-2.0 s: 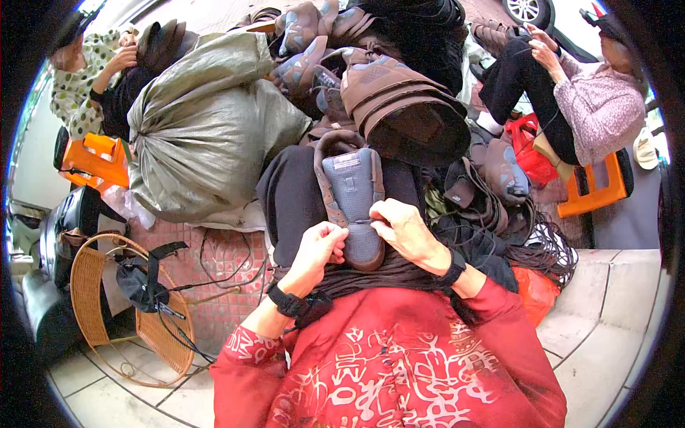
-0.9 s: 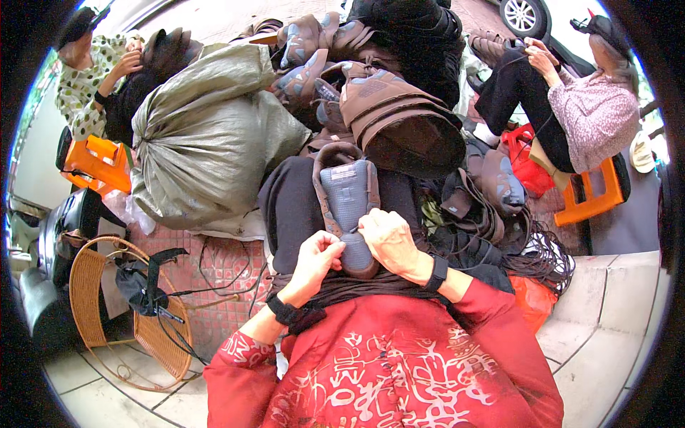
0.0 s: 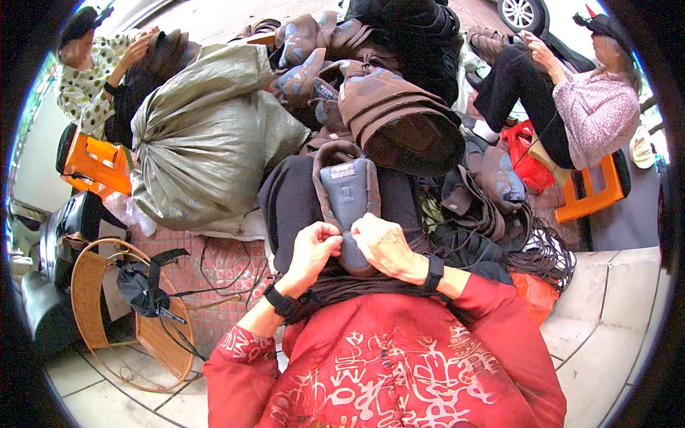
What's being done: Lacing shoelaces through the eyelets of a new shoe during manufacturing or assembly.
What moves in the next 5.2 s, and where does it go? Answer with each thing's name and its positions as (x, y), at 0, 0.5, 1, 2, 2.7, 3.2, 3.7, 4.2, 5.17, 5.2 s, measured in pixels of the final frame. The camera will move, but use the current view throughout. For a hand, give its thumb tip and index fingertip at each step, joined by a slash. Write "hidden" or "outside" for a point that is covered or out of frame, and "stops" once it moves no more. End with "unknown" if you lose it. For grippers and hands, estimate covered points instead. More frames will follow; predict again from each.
brown and blue shoe upper: (348, 207) (349, 207) (349, 207) (350, 206) (346, 208) (346, 208) (346, 208) (346, 208) (351, 193) (351, 192)
dark brown shoelace: (347, 233) (350, 232) (353, 232) (355, 231) (352, 230) (356, 230) (359, 230) (359, 230) (373, 228) (373, 228)
left hand: (341, 237)/(339, 234) (341, 238)/(339, 237) (340, 237)/(339, 238) (351, 232)/(348, 225) (303, 226)/(299, 211) (201, 258)/(200, 259) (122, 325)/(124, 324) (104, 332)/(104, 332) (367, 212)/(369, 210) (368, 213)/(370, 211)
right hand: (358, 237)/(357, 233) (366, 230)/(367, 229) (364, 234)/(366, 229) (364, 232)/(363, 226) (397, 231)/(400, 232) (534, 236)/(535, 242) (565, 240)/(564, 239) (566, 241)/(563, 234) (379, 225)/(379, 223) (379, 226)/(378, 224)

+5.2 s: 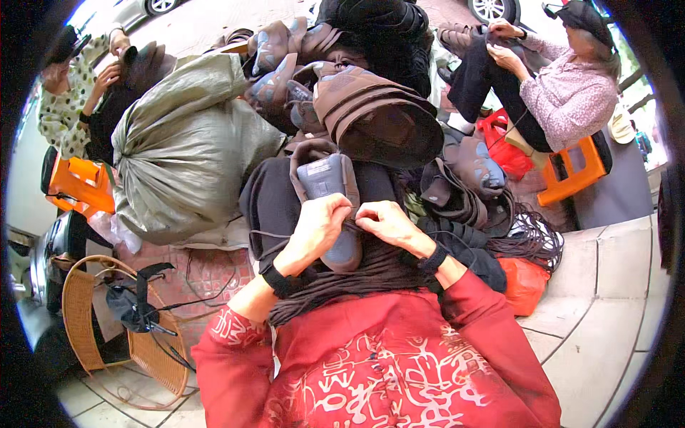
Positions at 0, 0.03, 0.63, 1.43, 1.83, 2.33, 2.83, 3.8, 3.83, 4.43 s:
dark brown shoelace: (352, 223) (352, 222) (352, 223) (328, 232) (327, 227) (321, 220) (318, 224) stops
left hand: (345, 207)/(347, 205) (346, 208)/(348, 205) (347, 212)/(346, 213) (323, 232)/(323, 233) (324, 224)/(323, 229) (319, 237)/(319, 206) (322, 237)/(311, 221) (316, 240)/(308, 220) stops
right hand: (359, 219)/(358, 218) (358, 220)/(358, 219) (358, 222)/(362, 225) (334, 220)/(332, 216) (332, 225)/(329, 221) (331, 221)/(332, 218) (329, 224)/(330, 223) (320, 223)/(324, 221) stops

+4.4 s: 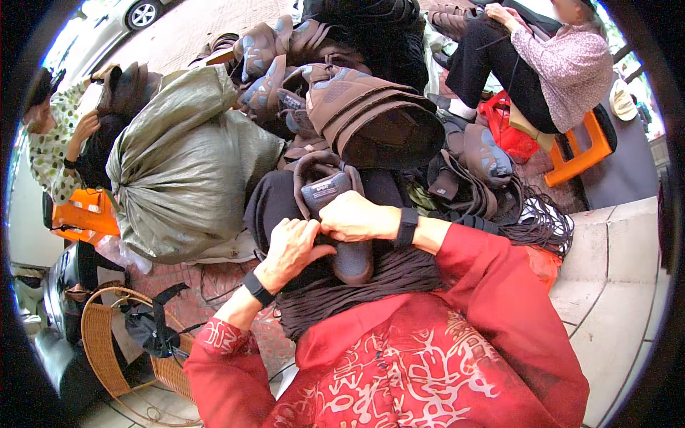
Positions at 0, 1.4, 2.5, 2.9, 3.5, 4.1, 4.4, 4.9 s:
brown and blue shoe upper: (331, 196) (318, 202) (329, 218) (323, 184) (320, 184) (330, 196) (340, 205) (337, 205)
dark brown shoelace: (323, 234) hidden hidden hidden hidden hidden (343, 225) (354, 230)
left hand: (331, 251)/(319, 230) (320, 254)/(312, 253) (315, 229)/(309, 221) (322, 211)/(322, 205) (338, 222)/(347, 213) (340, 229)/(345, 222) (332, 208)/(333, 208) (353, 241)/(342, 215)
right hand: (332, 231)/(333, 229) (317, 243)/(320, 240) (333, 202)/(338, 199) (339, 233)/(317, 188) (344, 228)/(338, 206) (358, 233)/(354, 213) (355, 222)/(359, 213) (359, 224)/(361, 220)

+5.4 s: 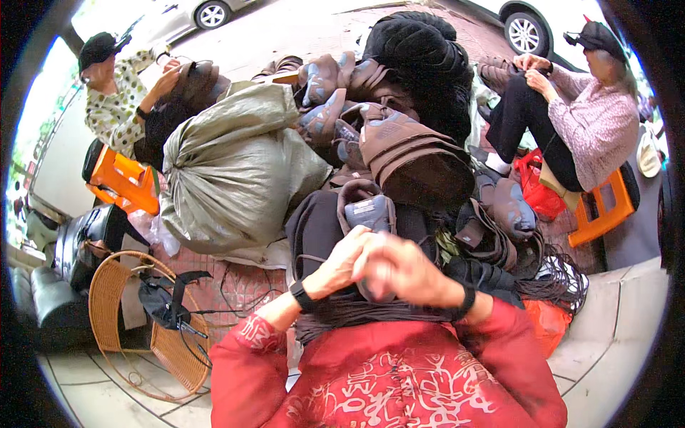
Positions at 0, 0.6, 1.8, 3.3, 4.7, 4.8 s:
brown and blue shoe upper: (367, 220) (372, 250) (372, 255) (371, 243) (371, 238) (373, 237)
dark brown shoelace: (362, 257) (357, 244) (354, 251) (379, 269) (395, 246) (397, 244)
left hand: (372, 252)/(378, 239) (346, 214)/(350, 209) (343, 217)/(343, 210) (365, 270)/(363, 261) (377, 272)/(373, 267) (381, 271)/(377, 264)
right hand: (370, 270)/(367, 266) (358, 215)/(357, 217) (352, 225)/(348, 233) outside (596, 67)/(571, 54) (596, 68)/(573, 57)

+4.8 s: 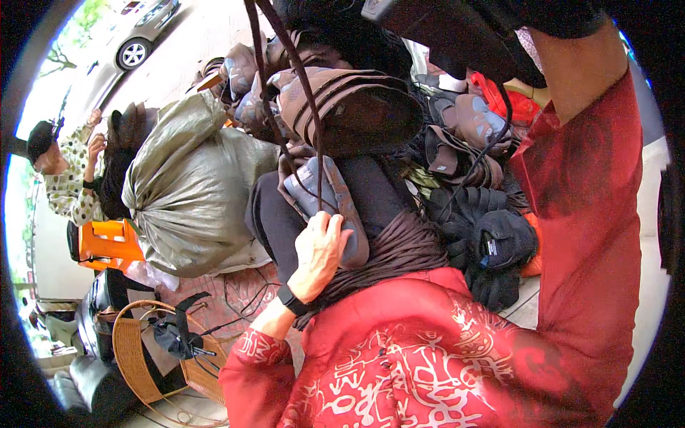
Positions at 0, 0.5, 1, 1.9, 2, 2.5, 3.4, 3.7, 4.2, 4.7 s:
dark brown shoelace: (320, 203) (318, 201) (316, 196) (303, 239) (300, 243) (318, 235) (326, 228) (325, 227) (330, 228) (334, 221)
left hand: (349, 232)/(341, 226) (341, 234)/(336, 232) (346, 226)/(345, 225) (365, 264)/(380, 243) (362, 268)/(377, 247) (326, 252)/(327, 243) (363, 258)/(371, 237) (347, 259)/(349, 247) (329, 224)/(326, 219) (335, 225)/(331, 222)

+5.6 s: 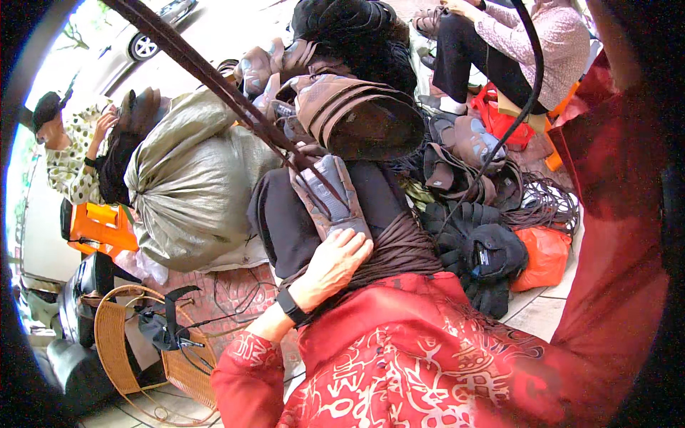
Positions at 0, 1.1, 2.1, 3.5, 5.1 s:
dark brown shoelace: (338, 217) (320, 215) (333, 225) (335, 220) (325, 231)
left hand: (358, 258)/(371, 242) (160, 256)/(174, 272) (263, 252)/(263, 250) (282, 198)/(287, 195) (316, 228)/(317, 225)
right hand: outside/(561, 2) (523, 25)/(521, 35) (387, 197)/(394, 201) (356, 210)/(357, 211) (333, 219)/(328, 209)

